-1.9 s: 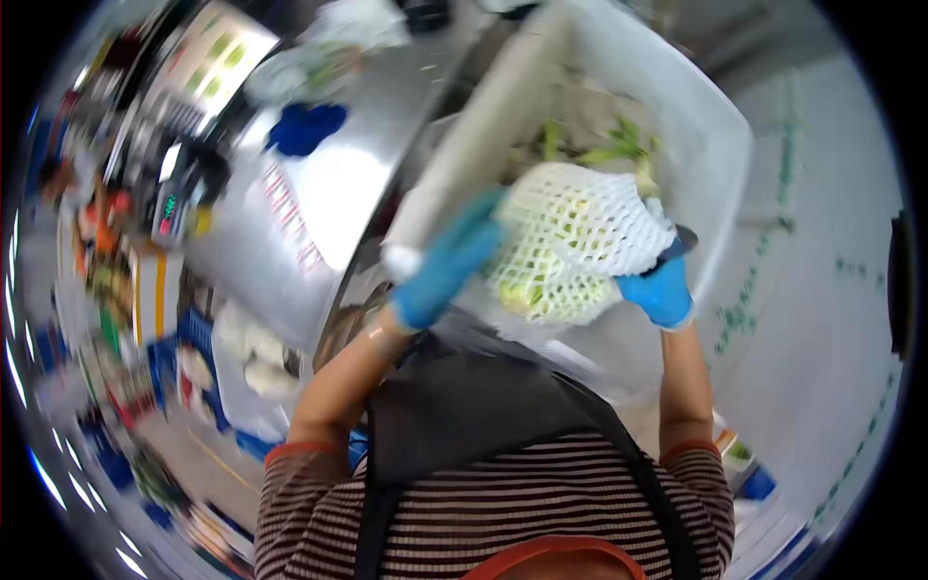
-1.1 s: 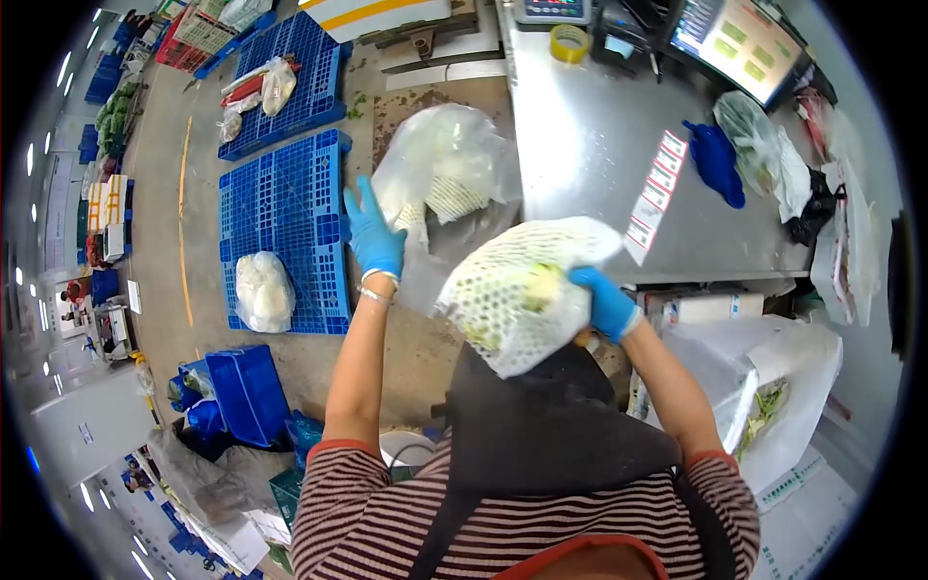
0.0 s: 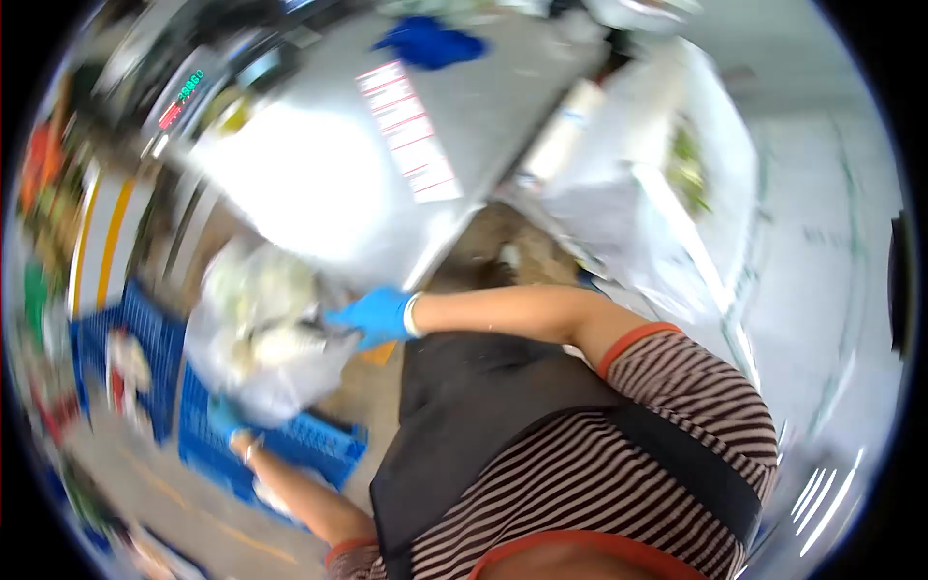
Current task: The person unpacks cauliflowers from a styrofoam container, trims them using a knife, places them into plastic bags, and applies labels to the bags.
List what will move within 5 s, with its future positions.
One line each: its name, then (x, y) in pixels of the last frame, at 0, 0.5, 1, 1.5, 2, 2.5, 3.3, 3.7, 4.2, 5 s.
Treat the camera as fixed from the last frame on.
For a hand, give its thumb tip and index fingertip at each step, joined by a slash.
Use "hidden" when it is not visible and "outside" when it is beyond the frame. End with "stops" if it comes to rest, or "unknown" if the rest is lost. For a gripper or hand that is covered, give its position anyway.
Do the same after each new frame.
curved knife with wooden handle: (322, 326) (757, 287) (740, 307) (744, 306) (744, 312) (740, 302) (775, 240) (760, 242) hidden hidden
yellow-green plastic bottle: hidden hidden hidden (734, 223) (730, 215) (753, 230) (782, 217) (793, 204) (782, 255) (555, 573)
large translucent plastic bag: (268, 331) (355, 358) stops
crumpled grey packing paper: (732, 131) (732, 131) (681, 178) (684, 174) (730, 190) stops
torn scrap of grey paper: hidden hidden hidden hidden hidden (699, 225) (754, 199) (761, 207) (772, 221) (631, 503)
left hand: (222, 389)/(224, 393) (722, 180)/(731, 165) (671, 236)/(673, 241) (639, 169)/(634, 163) (677, 228)/(669, 228) (703, 202)/(693, 215) (737, 195)/(726, 191) (736, 188)/(722, 188) (774, 223)/(776, 222) (631, 507)/(624, 504)
right hand: (360, 347)/(329, 320) (752, 270)/(746, 260) (731, 290)/(732, 275) (737, 287)/(734, 275) (733, 291)/(732, 278) (736, 289)/(740, 274) (776, 228)/(780, 214) (758, 226)/(749, 223) (754, 273)/(748, 244) (536, 564)/(544, 555)

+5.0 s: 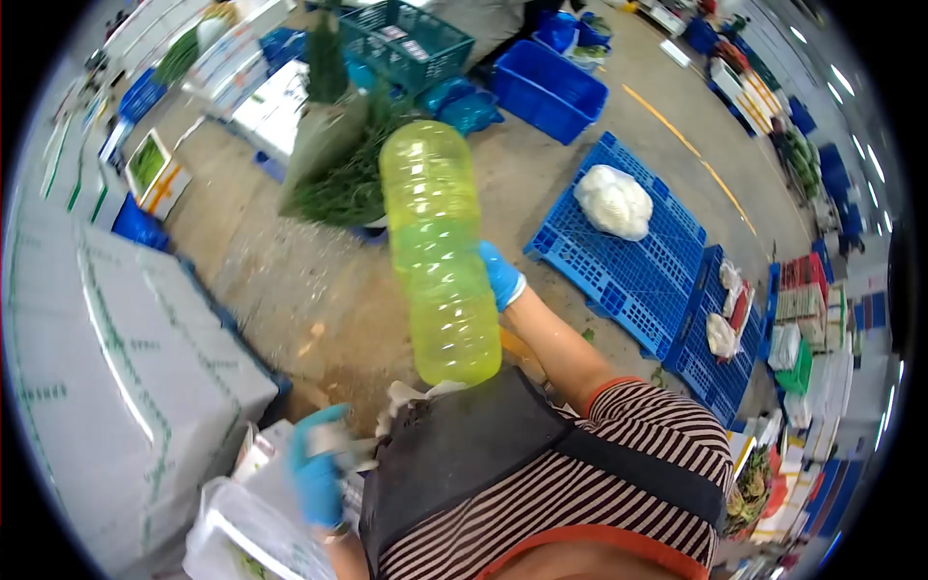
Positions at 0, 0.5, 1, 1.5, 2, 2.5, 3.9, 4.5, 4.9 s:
curved knife with wooden handle: hidden hidden (590, 53) (606, 10) (591, 68) hidden (241, 371) (203, 528) (202, 522)
yellow-green plastic bottle: (441, 254) (571, 162) (533, 59) (575, 16) (579, 64) (567, 83) hidden hidden hidden
crumpled grey packing paper: outside outside outside outside outside outside outside (273, 568) (281, 560)
left hand: (332, 438)/(332, 417) (343, 195)/(313, 170) (517, 69)/(527, 81) (559, 32)/(565, 27) (482, 100)/(475, 107) (509, 95)/(502, 101) (285, 550)/(269, 555) (256, 555)/(250, 568) (264, 563)/(265, 565)
right hand: (456, 248)/(432, 246) (590, 170)/(560, 169) (583, 40)/(574, 48) (592, 11)/(593, 12) (584, 66)/(590, 71) (558, 104)/(561, 106) (250, 389)/(254, 390) (213, 536)/(190, 528) (210, 526)/(195, 523)

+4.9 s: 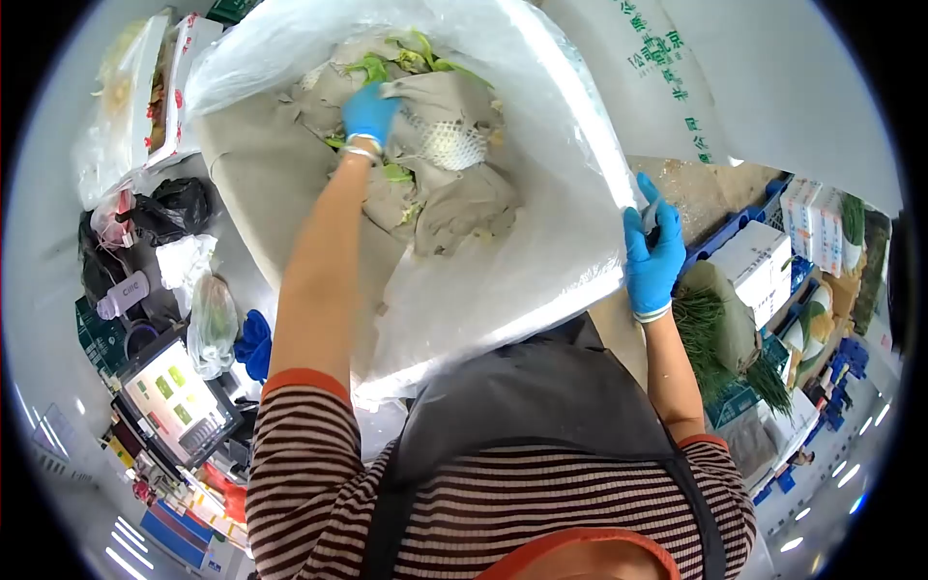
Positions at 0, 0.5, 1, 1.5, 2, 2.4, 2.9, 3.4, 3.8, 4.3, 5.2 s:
cauliflower in white foam net: (452, 144) (438, 122) (399, 164) (373, 182) (358, 178) (420, 232) (445, 306) (451, 315) (448, 319) (464, 309) (459, 305)
curved knife with wooden handle: (650, 225) (652, 224) (649, 217) (540, 153) (383, 137) (467, 115) (420, 197) (492, 262) (495, 225) (498, 188) (550, 186)
crumpled grey packing paper: (420, 159) (359, 157) stops
left hand: (400, 99)/(390, 90) (470, 121)/(409, 106) (371, 152)/(394, 140) (337, 218)/(319, 178) (358, 228)/(282, 235) (387, 317)/(296, 265) (407, 372)/(397, 277) (351, 331)/(355, 304) (358, 325)/(361, 304) (400, 284)/(419, 273) (374, 288)/(389, 266)
right hand: (627, 216)/(645, 182) (631, 216)/(647, 178) (627, 218)/(645, 167) (503, 191)/(506, 117) (397, 168)/(392, 116) (448, 186)/(441, 196) (423, 247)/(417, 237) (454, 325)/(426, 229) (438, 302)/(428, 278) (491, 222)/(485, 178) (514, 155)/(508, 190)

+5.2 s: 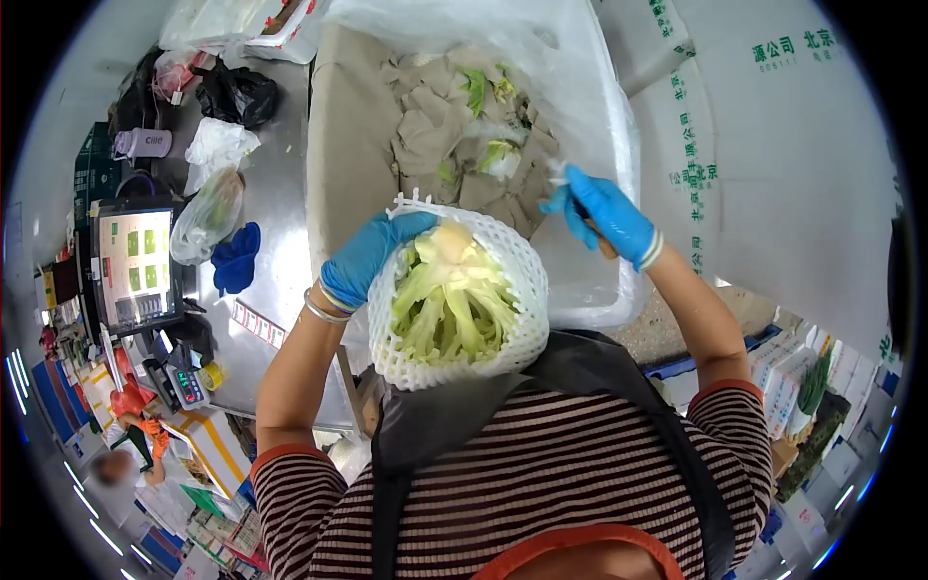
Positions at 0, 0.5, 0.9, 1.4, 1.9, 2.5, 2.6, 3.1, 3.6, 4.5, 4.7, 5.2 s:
cauliflower in white foam net: (458, 294) (443, 181) (499, 124) (443, 166) (389, 277) (328, 481) (328, 484) (336, 467) (336, 467) hidden hidden hidden
curved knife with wooden handle: (586, 220) (554, 256) (638, 106) (557, 193) (509, 316) (325, 491) (324, 489) (311, 472) (248, 465) (400, 304) (554, 188) (560, 183)
large translucent plastic bag: hidden hidden (309, 468) (309, 468) (309, 468) (312, 478) (316, 486) (314, 492) (290, 501) (302, 471) stops
left hand: (422, 231)/(438, 223) (444, 309)/(475, 262) (438, 238)/(467, 208) (348, 207)/(368, 173) (312, 452)/(279, 389) (354, 508)/(351, 504) (357, 521)/(354, 521) (342, 522)/(339, 519) (318, 530)/(314, 528) (243, 411)/(232, 395) (369, 224)/(371, 210) (459, 101)/(451, 61)
right hand: (574, 187)/(553, 212) (534, 163)/(493, 185) (576, 146)/(582, 54) (530, 202)/(519, 118) (478, 265)/(466, 241) (311, 486)/(316, 486) (313, 489)/(319, 488) (321, 471)/(304, 472) (251, 467)/(251, 462) (401, 313)/(402, 274) (518, 200)/(537, 163) (549, 190)/(558, 144)

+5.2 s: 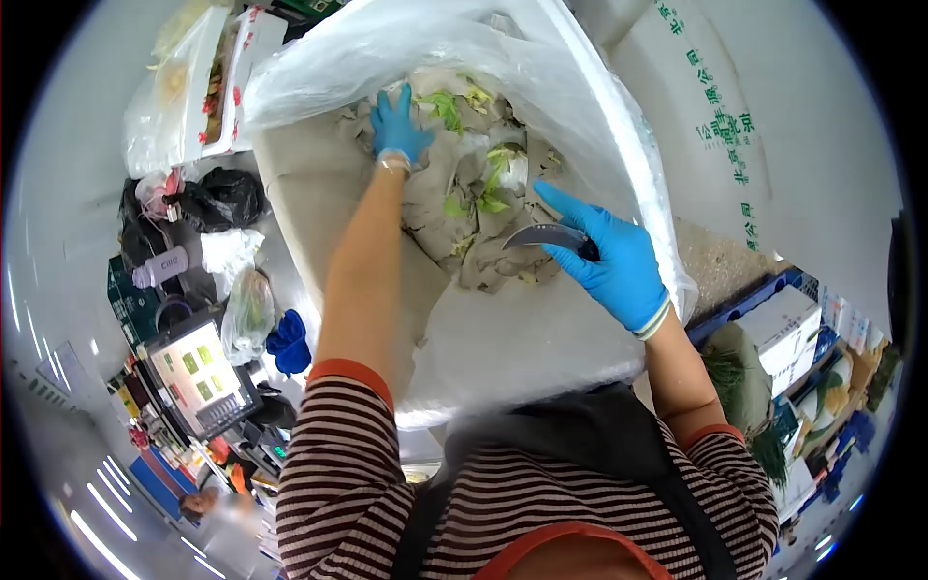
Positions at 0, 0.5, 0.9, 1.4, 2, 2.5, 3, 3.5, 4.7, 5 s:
cauliflower in white foam net: hidden hidden (423, 122) (429, 153) (425, 357) (383, 359) (399, 358) (417, 360) (422, 469) (414, 455)
curved knife with wooden handle: (563, 239) (559, 240) (559, 241) (560, 225) (552, 335) (516, 300) (506, 292) (521, 301) (538, 401) (476, 293)
crumpled grey packing paper: (464, 181) (467, 184) (456, 153) stops
left hand: (432, 127)/(403, 87) (406, 91)/(400, 95) (415, 139)/(417, 111) (396, 187)/(413, 177) (410, 399)/(392, 387) (423, 391)/(404, 375) (390, 439)/(354, 400) (413, 385)/(382, 335) (412, 493)/(402, 491) (428, 475)/(434, 472)
right hand: (552, 251)/(547, 188) (548, 250)/(537, 177) (555, 248)/(547, 181) (550, 243)/(549, 196) (498, 310)/(481, 272) (467, 299)/(468, 265) (460, 299)/(454, 270) (477, 306)/(470, 284) (484, 380)/(484, 390) (487, 334)/(486, 296)

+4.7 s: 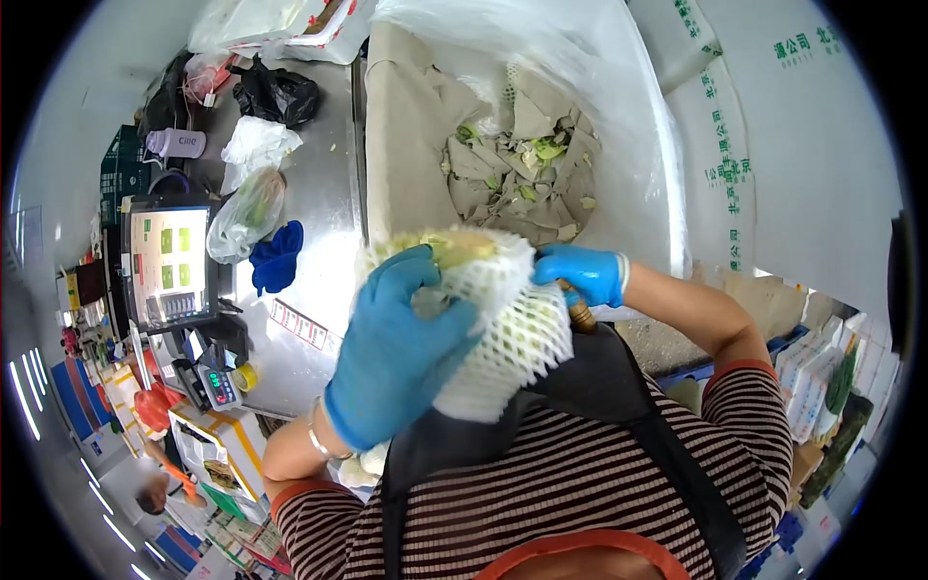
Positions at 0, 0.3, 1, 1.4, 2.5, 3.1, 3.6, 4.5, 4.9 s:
cauliflower in white foam net: (478, 312) (468, 301) (457, 279) (457, 283) (362, 433) (333, 484) (328, 490) hidden hidden
curved knife with wooden handle: (573, 303) (536, 201) (505, 231) (530, 209) hidden (366, 469) (341, 477) (584, 32) (585, 26)
large translucent plastic bag: (368, 456) (368, 456) (368, 456) (368, 456) (368, 456) (348, 482) (332, 494) hidden hidden
crumpled grey packing paper: (522, 162) (522, 162) (522, 162) (522, 162) hidden hidden hidden (536, 157) (540, 127)
left hand: (459, 339)/(467, 313) (458, 350)/(481, 328) (451, 326)/(479, 310) (446, 352)/(464, 334) (321, 505)/(309, 529) (370, 534)/(363, 531) (361, 528)/(358, 529) (499, 129)/(494, 128) (519, 67)/(515, 68)
right hand: (529, 270)/(521, 288) (538, 235)/(540, 210) (526, 238)/(514, 226) (517, 217)/(525, 230) (357, 384)/(355, 375) (347, 476)/(354, 469) (348, 491)/(347, 478) (577, 46)/(603, 15) (572, 33)/(593, 12)

